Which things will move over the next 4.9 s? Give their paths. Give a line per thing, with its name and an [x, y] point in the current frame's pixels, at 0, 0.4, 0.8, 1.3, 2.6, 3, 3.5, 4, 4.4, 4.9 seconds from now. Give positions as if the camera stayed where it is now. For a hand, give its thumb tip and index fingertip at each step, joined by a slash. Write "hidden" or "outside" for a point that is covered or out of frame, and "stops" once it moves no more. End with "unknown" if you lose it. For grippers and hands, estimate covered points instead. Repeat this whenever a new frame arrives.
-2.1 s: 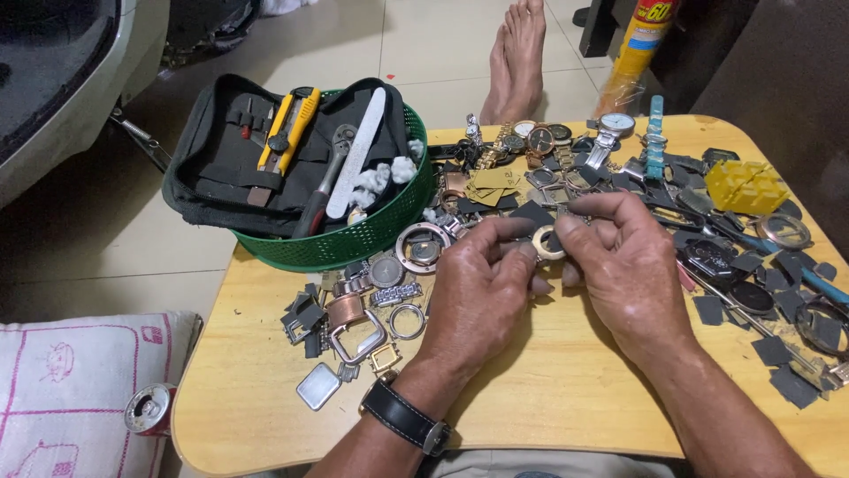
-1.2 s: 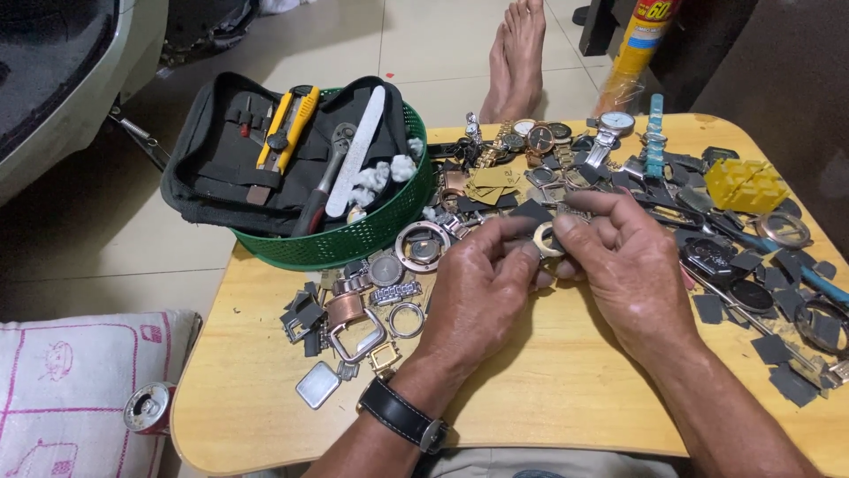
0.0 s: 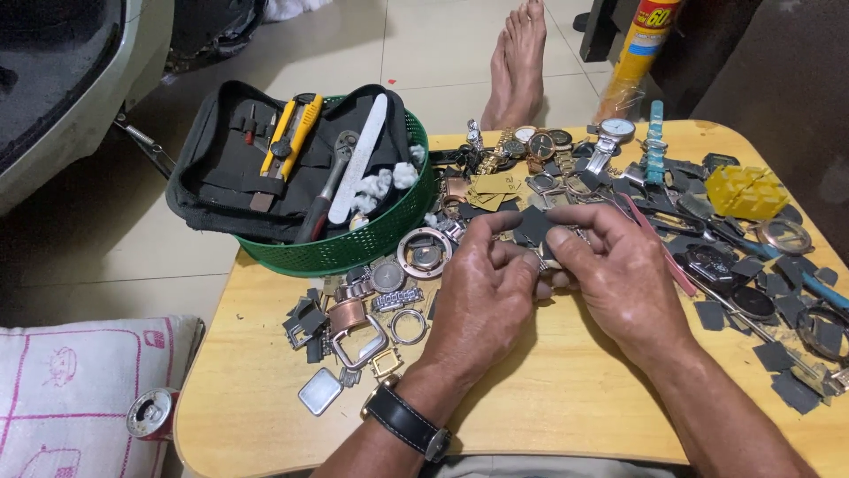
gold watch case with silver band: [548, 260] [548, 244] [532, 249] [532, 239] [546, 241] [550, 248] [541, 252] [542, 259] [556, 234] [550, 256]
small dark sandpaper scrap: [548, 248] [566, 204] [538, 233] [539, 233] hidden hidden hidden hidden hidden hidden
left hand: [529, 262]/[516, 217] [526, 258]/[519, 220] [520, 249]/[519, 213] [525, 253]/[512, 208] [535, 260]/[541, 245] [533, 257]/[539, 241] [519, 247]/[537, 240] [523, 243]/[538, 226] [538, 247]/[520, 223] [533, 253]/[542, 262]
right hand: [555, 244]/[553, 212] [576, 221]/[579, 210] [549, 248]/[546, 213] [549, 243]/[543, 226] [561, 237]/[573, 207] [562, 233]/[575, 208] [562, 246]/[575, 209] [558, 246]/[548, 229] [577, 227]/[579, 203] [554, 230]/[555, 239]

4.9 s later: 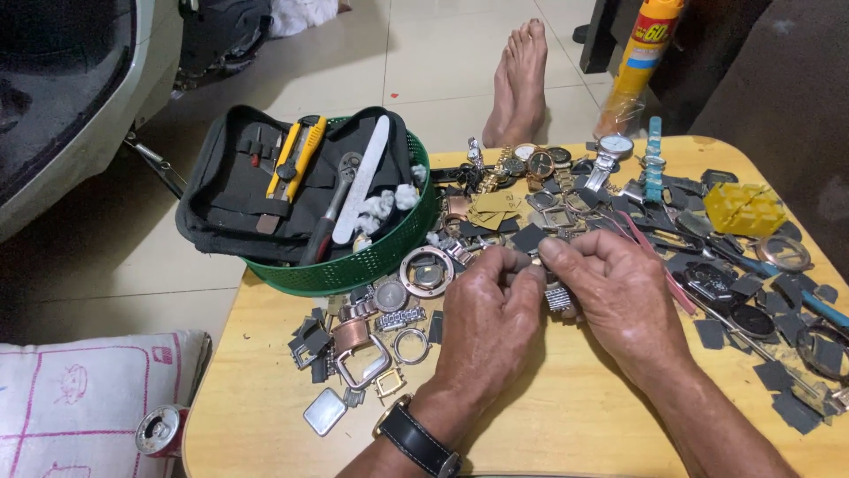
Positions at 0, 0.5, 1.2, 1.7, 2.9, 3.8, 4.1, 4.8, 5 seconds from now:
gold watch case with silver band: [549, 279] [542, 279] [547, 282] [547, 293] [547, 286] [533, 292] stops
small dark sandpaper scrap: hidden hidden [537, 230] hidden [547, 260] [543, 267] stops
left hand: [532, 277]/[541, 286] [530, 277]/[543, 276] [535, 296]/[513, 231] [528, 290]/[515, 232] [542, 287]/[548, 284] [527, 293]/[518, 245] [526, 290]/[511, 243] stops
right hand: [552, 253]/[554, 261] [550, 273]/[545, 272] [552, 244]/[560, 283] [547, 261]/[547, 270] [555, 258]/[551, 278] [552, 266]/[559, 254] [547, 273]/[556, 262] [551, 268]/[561, 260] [556, 268]/[565, 261]

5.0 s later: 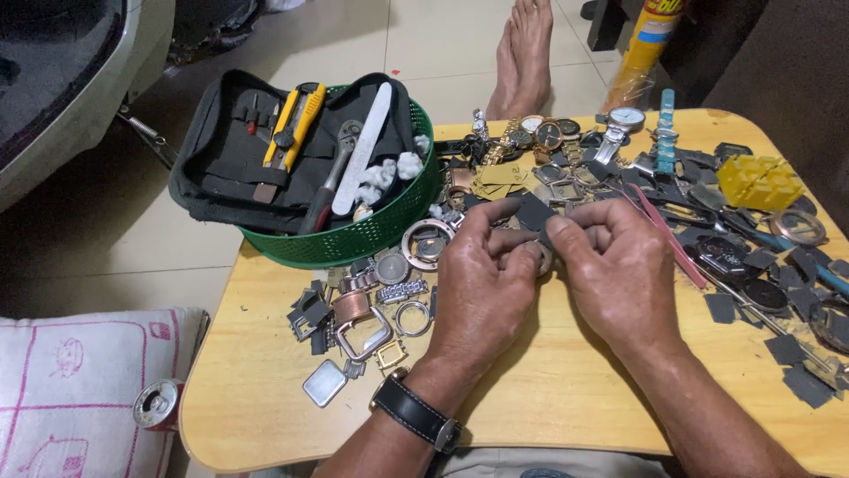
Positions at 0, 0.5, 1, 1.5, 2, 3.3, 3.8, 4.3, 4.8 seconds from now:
gold watch case with silver band: [541, 258] [541, 260] [538, 260] [533, 256] [544, 264] [545, 259] [553, 260] [556, 260] [549, 283]
small dark sandpaper scrap: [547, 239] [545, 241] [542, 243] [543, 239] [540, 242] [543, 238] [558, 230] [564, 234] [565, 225]
left hand: [532, 256]/[514, 201] [531, 255]/[518, 199] [529, 256]/[511, 198] [526, 256]/[510, 191] [530, 265]/[500, 191] [544, 268]/[522, 198] [541, 285]/[547, 226] [560, 268]/[559, 248] [556, 264]/[551, 268]
right hand: [561, 232]/[571, 226] [558, 235]/[567, 227] [555, 237]/[565, 226] [556, 231]/[563, 229] [553, 236]/[582, 205] [551, 235]/[553, 224] [570, 224]/[587, 196] [575, 229]/[598, 195] [576, 221]/[585, 208]

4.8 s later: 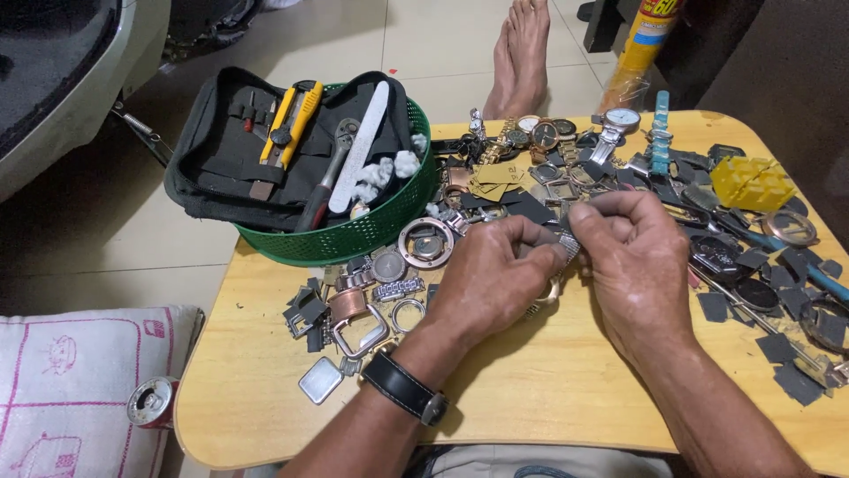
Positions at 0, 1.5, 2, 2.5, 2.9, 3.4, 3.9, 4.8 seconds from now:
gold watch case with silver band: [550, 279] [549, 243] [550, 239] [550, 245] [559, 240] [510, 239] [510, 241] hidden
silver link watch bracelet: [575, 210] [575, 210] [575, 210] [575, 210] [575, 210] [575, 210] [582, 219] [552, 221]
left hand: [558, 260]/[552, 264] [537, 243]/[539, 219] [537, 245]/[544, 232] [537, 248]/[545, 244] [537, 253]/[547, 249] [491, 246]/[494, 248] [493, 249]/[489, 256] [541, 226]/[532, 213]
right hand: [577, 218]/[587, 204] [561, 208]/[582, 189] [568, 209]/[586, 187] [563, 213]/[585, 192] [583, 208]/[597, 189] [610, 222]/[598, 202] [579, 235]/[582, 210] [556, 264]/[555, 246]

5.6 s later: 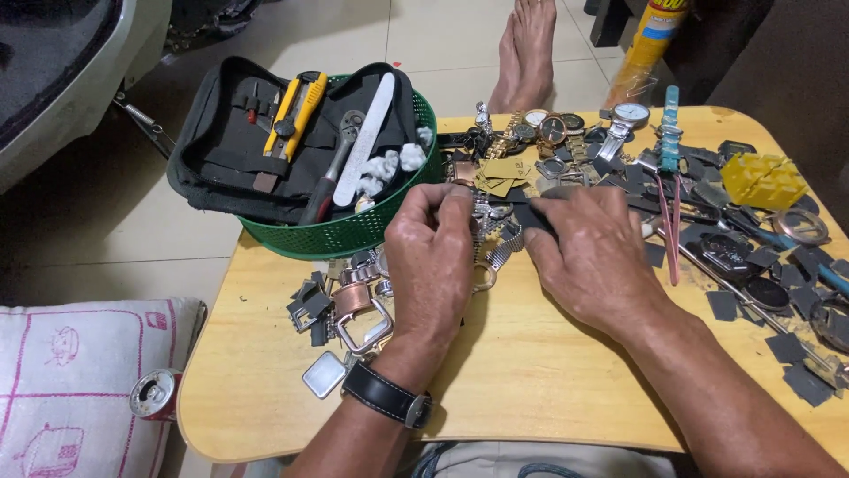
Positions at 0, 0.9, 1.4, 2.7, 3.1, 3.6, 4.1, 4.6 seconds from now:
silver link watch bracelet: [484, 219] [460, 216] [464, 214] [470, 221] [509, 234] [547, 227] [535, 233] [534, 232]
larger dark sandpaper piece: [529, 216] hidden hidden [534, 262] [557, 270] stops
left hand: [463, 197]/[472, 202] [428, 192]/[440, 199] [439, 195]/[448, 204] [441, 195]/[456, 203] [489, 214]/[505, 216] [523, 242]/[514, 199] [522, 238]/[509, 198] [520, 238]/[503, 199]
right hand: [534, 232]/[534, 208] [511, 235]/[510, 237] [489, 235]/[513, 222] [569, 238]/[537, 229] [556, 229]/[558, 202] [577, 220]/[561, 190] [552, 228]/[545, 206] [553, 233]/[548, 207]

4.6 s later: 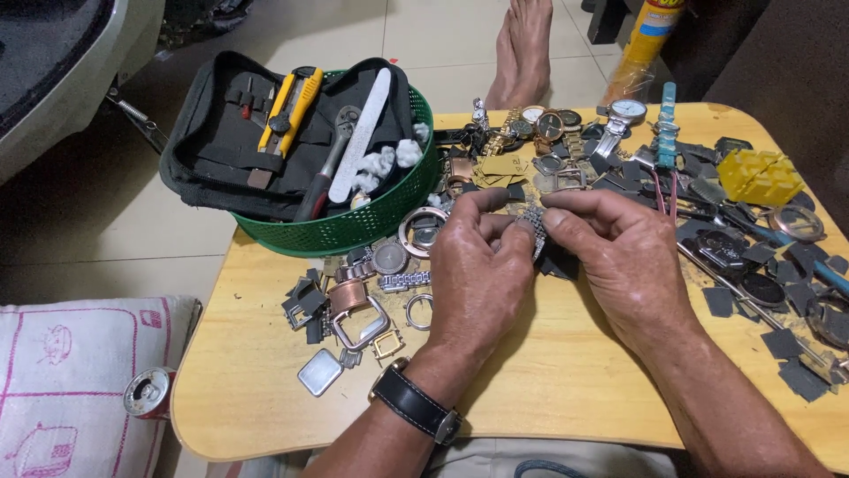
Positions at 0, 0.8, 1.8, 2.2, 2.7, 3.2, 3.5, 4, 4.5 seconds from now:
silver link watch bracelet: [535, 227] [534, 231] [540, 231] [541, 230] [537, 228] [532, 234] [530, 235] [532, 238] [497, 225]
left hand: [520, 233]/[503, 194] [522, 233]/[506, 196] [526, 235]/[512, 196] [530, 234]/[517, 197] [528, 235]/[512, 195] [512, 233]/[508, 194] [512, 233]/[501, 193] [514, 232]/[493, 194] [477, 218]/[449, 182]
right hand: [553, 228]/[548, 202] [547, 238]/[540, 212] [561, 232]/[564, 191] [563, 229]/[566, 191] [556, 228]/[561, 193] [555, 235]/[556, 198] [551, 239]/[554, 202] [549, 235]/[548, 205] [570, 228]/[559, 204]

